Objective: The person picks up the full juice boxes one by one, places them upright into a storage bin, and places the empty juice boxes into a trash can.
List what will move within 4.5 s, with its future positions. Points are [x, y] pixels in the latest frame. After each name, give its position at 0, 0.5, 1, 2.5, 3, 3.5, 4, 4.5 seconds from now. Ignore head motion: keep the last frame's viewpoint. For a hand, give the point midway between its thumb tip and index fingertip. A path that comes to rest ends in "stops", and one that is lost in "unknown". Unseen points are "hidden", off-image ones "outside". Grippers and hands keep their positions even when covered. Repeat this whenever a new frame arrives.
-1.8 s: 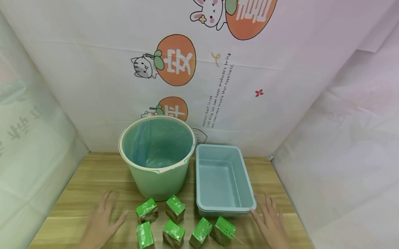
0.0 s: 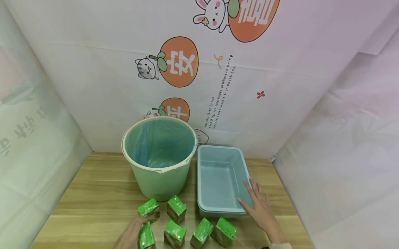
green juice box: [146, 237] [142, 231] [153, 208] [233, 190] [236, 195] [236, 196] [235, 196] [232, 199]
left hand: [156, 233] [148, 229] [159, 206] [240, 190] [244, 196] [243, 197] [242, 197] [234, 190]

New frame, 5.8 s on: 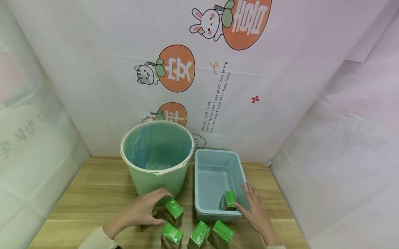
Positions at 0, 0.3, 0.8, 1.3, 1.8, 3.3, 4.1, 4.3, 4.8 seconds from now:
green juice box: [147, 214] [147, 214] [148, 214] [146, 215] [147, 215] [154, 211] [185, 197] [196, 192] [216, 186]
left hand: [173, 210] [165, 216] [156, 217] [150, 216] [147, 216] [158, 211] [191, 196] [202, 191] [223, 184]

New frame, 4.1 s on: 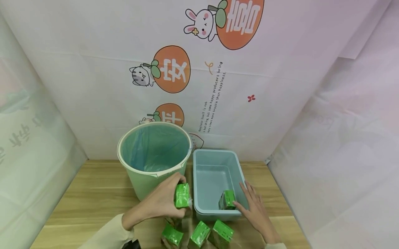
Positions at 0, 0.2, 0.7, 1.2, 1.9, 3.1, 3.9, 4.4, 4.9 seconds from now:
green juice box: [183, 197] [194, 192] [215, 186] [220, 189] [222, 197] [218, 199] stops
green juice box: [175, 221] [175, 221] [175, 221] [175, 221] [175, 221] [175, 221] [175, 221] [175, 214] [174, 212]
left hand: [189, 197] [200, 191] [221, 183] [226, 188] [225, 198] [222, 191] [193, 205] [185, 210] [182, 208]

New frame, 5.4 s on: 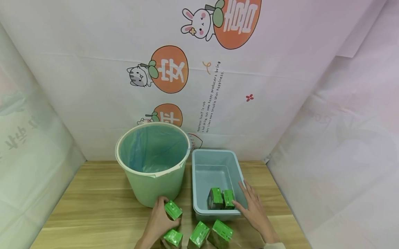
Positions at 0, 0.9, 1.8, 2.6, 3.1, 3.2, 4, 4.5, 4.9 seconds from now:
green juice box: [173, 212] [177, 210] [183, 205] [210, 185] [212, 187] [212, 188] [210, 194] [209, 197] [209, 199]
left hand: [178, 210] [181, 209] [187, 202] [215, 181] [218, 183] [218, 183] [216, 193] [215, 198] [214, 198]

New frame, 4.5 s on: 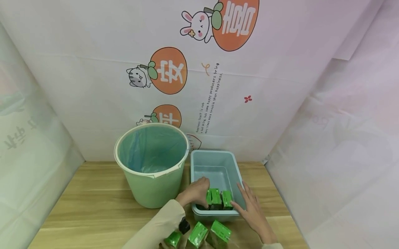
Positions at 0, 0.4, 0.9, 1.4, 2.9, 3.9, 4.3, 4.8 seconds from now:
left hand: [213, 199] [213, 199] [212, 197] [216, 195] [186, 226] [178, 230] [175, 234] [175, 234]

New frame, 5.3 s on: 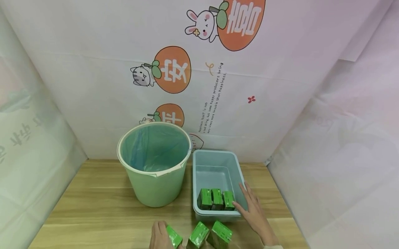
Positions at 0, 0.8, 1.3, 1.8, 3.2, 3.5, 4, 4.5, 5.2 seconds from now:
green juice box: [174, 237] [179, 216] [193, 192] [212, 180] [228, 177] [230, 179] [229, 180] stops
left hand: [179, 235] [184, 214] [199, 191] [218, 176] [236, 175] [235, 178] [234, 180] [233, 179] [236, 174]

